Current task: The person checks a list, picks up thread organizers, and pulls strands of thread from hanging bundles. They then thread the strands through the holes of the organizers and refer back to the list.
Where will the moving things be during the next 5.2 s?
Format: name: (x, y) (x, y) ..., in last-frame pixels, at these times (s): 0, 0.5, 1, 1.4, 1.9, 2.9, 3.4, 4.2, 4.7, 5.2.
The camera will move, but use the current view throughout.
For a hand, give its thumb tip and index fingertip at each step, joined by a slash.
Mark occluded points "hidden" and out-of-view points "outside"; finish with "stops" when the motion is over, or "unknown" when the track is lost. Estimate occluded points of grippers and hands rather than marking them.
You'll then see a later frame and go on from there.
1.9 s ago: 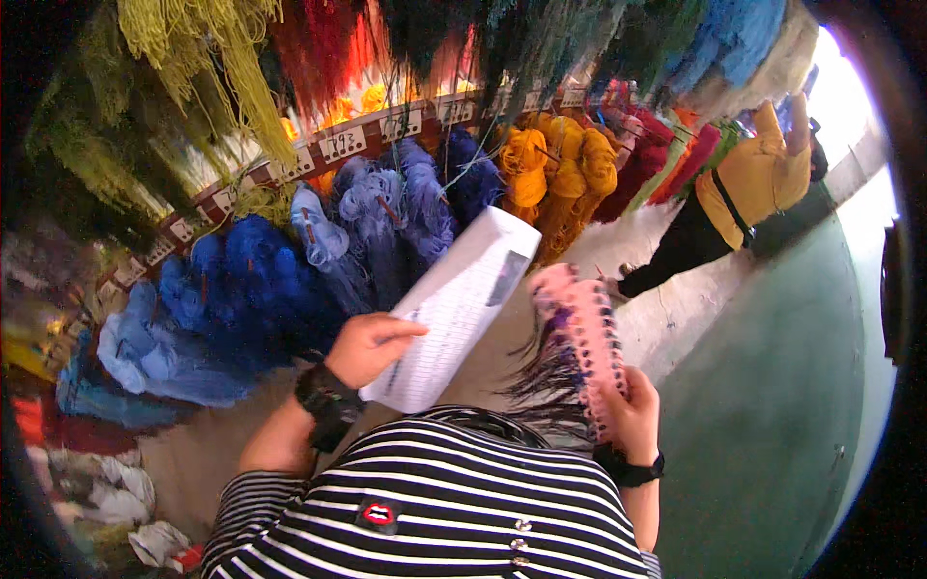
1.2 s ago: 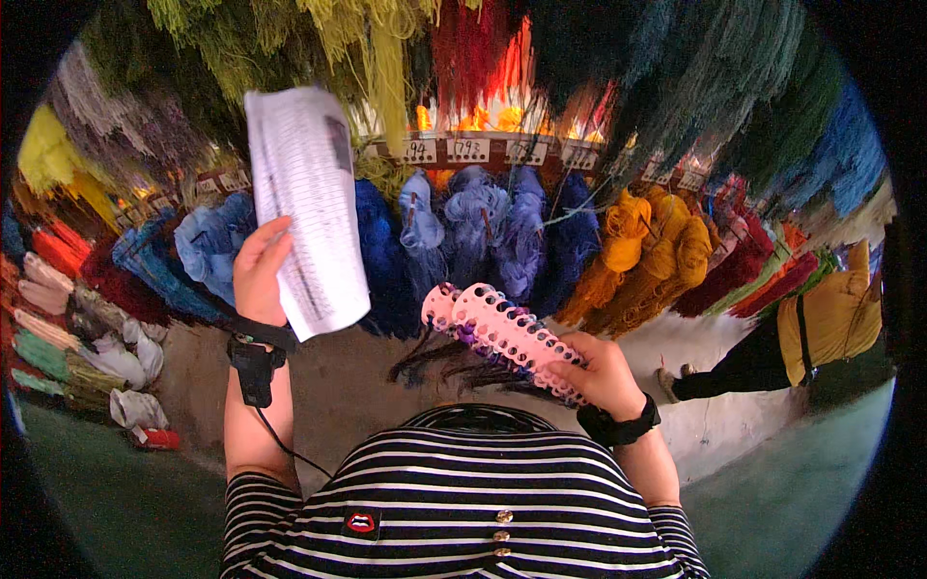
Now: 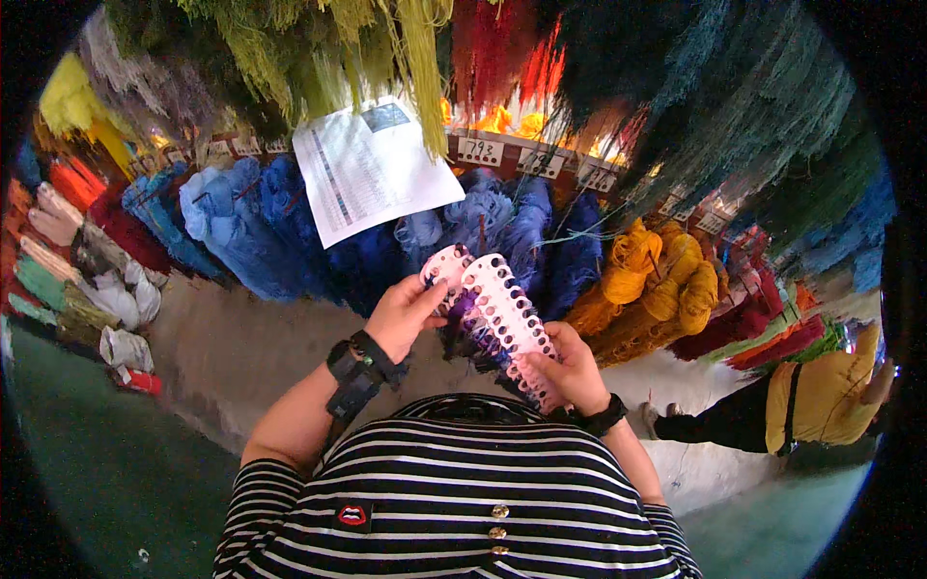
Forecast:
pink perforated thread organizer: hidden hidden hidden hidden hidden (401, 310) (281, 341) (430, 323) (476, 287) (473, 283)
pink perforated thread organizer: (463, 307) (475, 290) (487, 313) (479, 305) (489, 301) (542, 299) (538, 298) (540, 287) stops
pink perforated thread organizer: (514, 330) (548, 340) (485, 344) (476, 338) (479, 330) (525, 299) (528, 304) (568, 314) (599, 350) (597, 349)
left hand: (442, 286)/(453, 280) (433, 267)/(436, 273) (464, 302)/(466, 310) (448, 291)/(451, 303) (461, 284)/(462, 297) (372, 286)/(363, 300) (240, 336)/(242, 338) (420, 291)/(427, 281) (474, 251)/(469, 254) (466, 239)/(458, 254)
right hand: (532, 357)/(536, 335) (571, 364)/(579, 353) (517, 356)/(522, 338) (515, 349)/(519, 332) (513, 347)/(516, 332) (555, 322)/(560, 316) (557, 326)/(562, 317) (577, 336)/(580, 329) (606, 374)/(605, 367) (606, 370)/(604, 365)

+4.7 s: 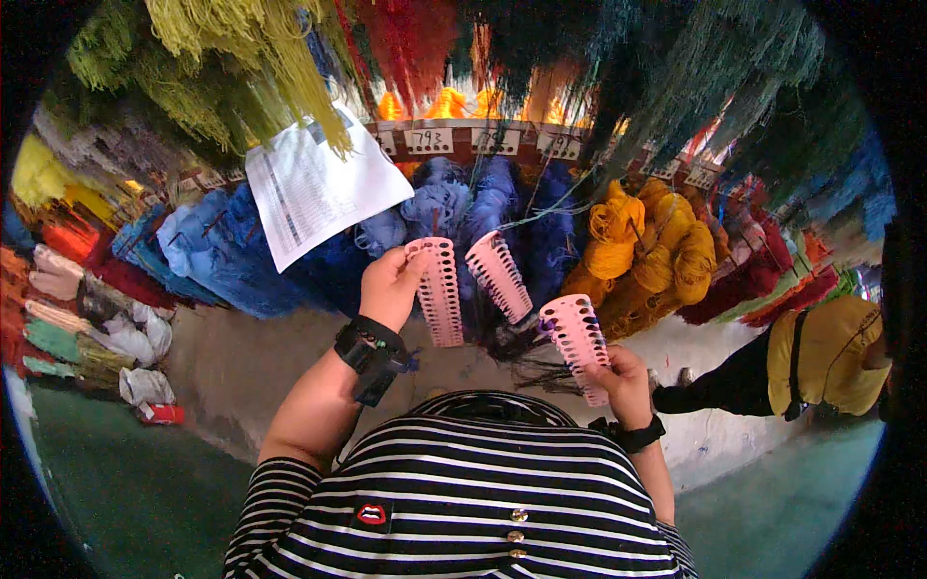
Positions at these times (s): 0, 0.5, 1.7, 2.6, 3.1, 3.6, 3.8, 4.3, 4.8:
pink perforated thread organizer: (437, 291) (435, 286) (446, 258) stops
pink perforated thread organizer: (579, 345) (578, 343) (564, 265) stops
left hand: (423, 256)/(423, 258) (415, 243)/(412, 259) (389, 333)/(388, 322) (531, 337)/(531, 334) (303, 276)/(310, 261) (278, 245)/(288, 231) (287, 243)/(293, 229) (289, 242)/(291, 226) (273, 240)/(288, 227)
right hand: (592, 368)/(591, 361) (592, 364)/(590, 358) (609, 314)/(615, 296) (665, 360)/(661, 359) (615, 359)/(615, 356) (604, 358)/(605, 354) (603, 358)/(605, 353) (601, 359)/(604, 352) (604, 366)/(607, 359)

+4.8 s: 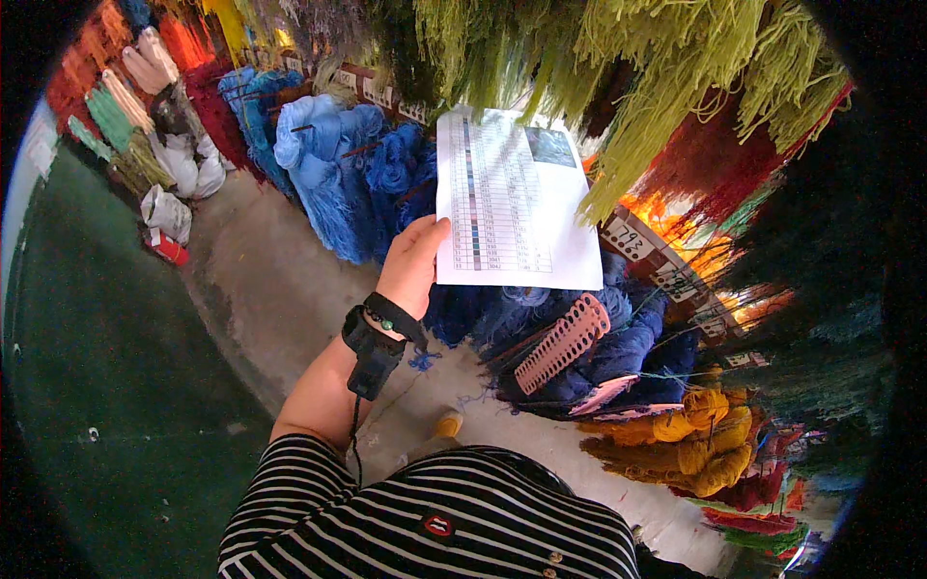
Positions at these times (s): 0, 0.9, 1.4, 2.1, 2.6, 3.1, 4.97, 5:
left hand: (442, 222)/(460, 219) (496, 399)/(499, 402) (619, 436)/(617, 440) (680, 499)/(674, 500) (737, 493)/(738, 483) (740, 488)/(740, 474) (730, 484)/(727, 481) (730, 484)/(727, 481)
right hand: (590, 498)/(595, 493) (630, 504)/(641, 500) (696, 482)/(690, 475) (718, 492)/(724, 486) (722, 475)/(727, 461) (729, 467)/(730, 463) (719, 483)/(718, 482) (717, 485)/(717, 483)

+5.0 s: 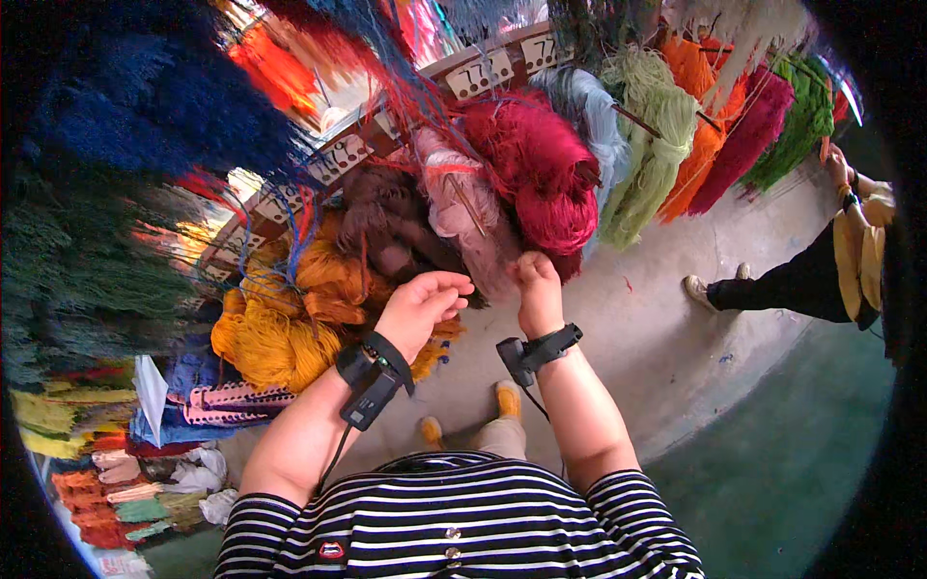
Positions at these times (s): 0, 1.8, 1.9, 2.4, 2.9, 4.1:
pale pink thread strand: (510, 272) hidden hidden (342, 475) (255, 481) (251, 451)
left hand: (453, 291)/(464, 280) (478, 361)/(490, 348) (487, 394)/(502, 374) (341, 480)/(350, 470) (260, 485)/(271, 482) (242, 440)/(244, 434)
right hand: (520, 257)/(515, 258) (660, 458)/(660, 459) (614, 442)/(613, 443) (343, 483)/(347, 484) (246, 482)/(249, 484) (249, 452)/(253, 449)

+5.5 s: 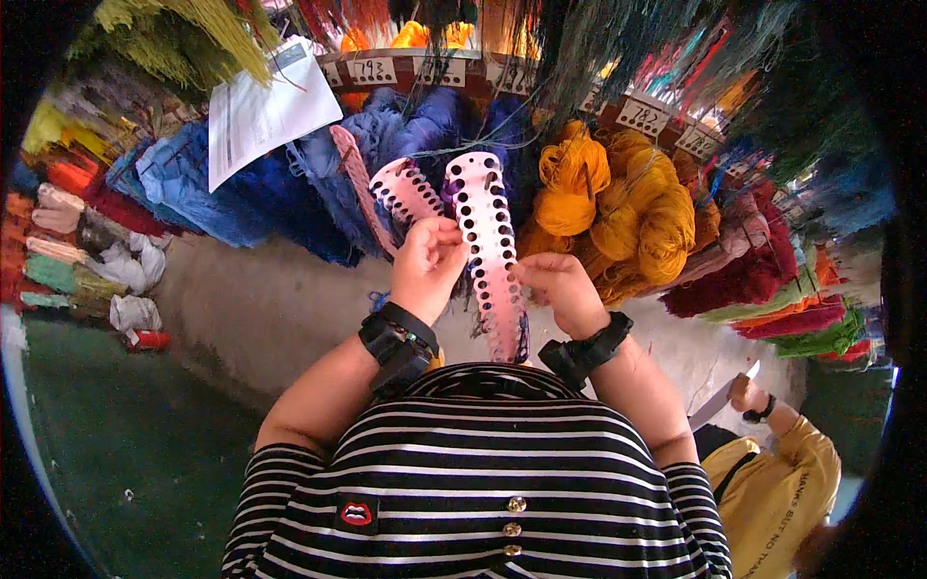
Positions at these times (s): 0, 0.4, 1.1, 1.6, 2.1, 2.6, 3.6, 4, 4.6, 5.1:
pink perforated thread organizer: (488, 249) (480, 241) (488, 227) (490, 223) (483, 216) (483, 216) (483, 216) (483, 216) (483, 216) (474, 227)
pale pink thread strand: (510, 271) (497, 239) (473, 237) (477, 235) (483, 221) (479, 226) (489, 223) (490, 222) (510, 222) (451, 242)
left hand: (463, 244)/(450, 226) (456, 243)/(445, 216) (462, 244)/(451, 211) (468, 239)/(463, 201) (439, 230)/(442, 201) (466, 234)/(471, 197) (475, 269)/(465, 229) (463, 258)/(445, 231) (496, 251)/(485, 212) (452, 270)/(447, 226)
right hand: (517, 271)/(511, 272) (511, 246)/(507, 243) (481, 235)/(483, 238) (484, 233)/(492, 238) (504, 231)/(506, 222) (512, 235)/(509, 226) (552, 239)/(546, 215) (553, 237)/(543, 207) (555, 246)/(554, 248) (501, 229)/(502, 220)

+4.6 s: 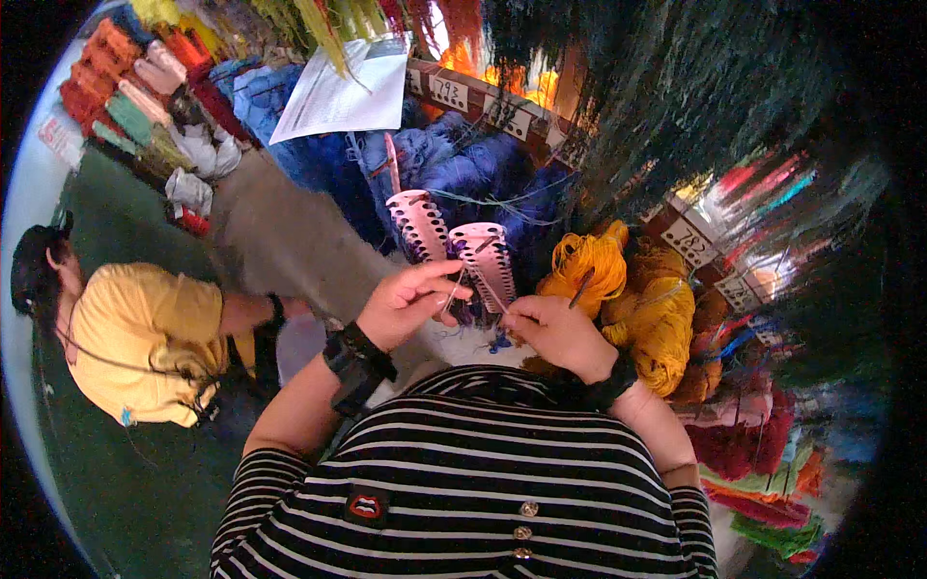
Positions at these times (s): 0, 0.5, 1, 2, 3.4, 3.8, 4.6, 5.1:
pink perforated thread organizer: (485, 263) (473, 269) (478, 289) (488, 278) (476, 288) (483, 287) (475, 263) (491, 240)
pale pink thread strand: (475, 279) (418, 273) (340, 244) (296, 202) hidden hidden hidden hidden
left hand: (445, 299)/(456, 261) (409, 297)/(419, 258) (234, 218)/(250, 210) (250, 149)/(264, 155) (270, 130)/(279, 116) (268, 129)/(277, 110) (271, 122)/(285, 115) (328, 218)/(333, 216)
right hand: (509, 321)/(511, 322) (475, 282)/(484, 274) (473, 283)/(473, 286) (475, 276)/(480, 283) (462, 283)/(464, 283) (482, 280)/(480, 279) (463, 276)/(474, 259) (573, 407)/(572, 402)

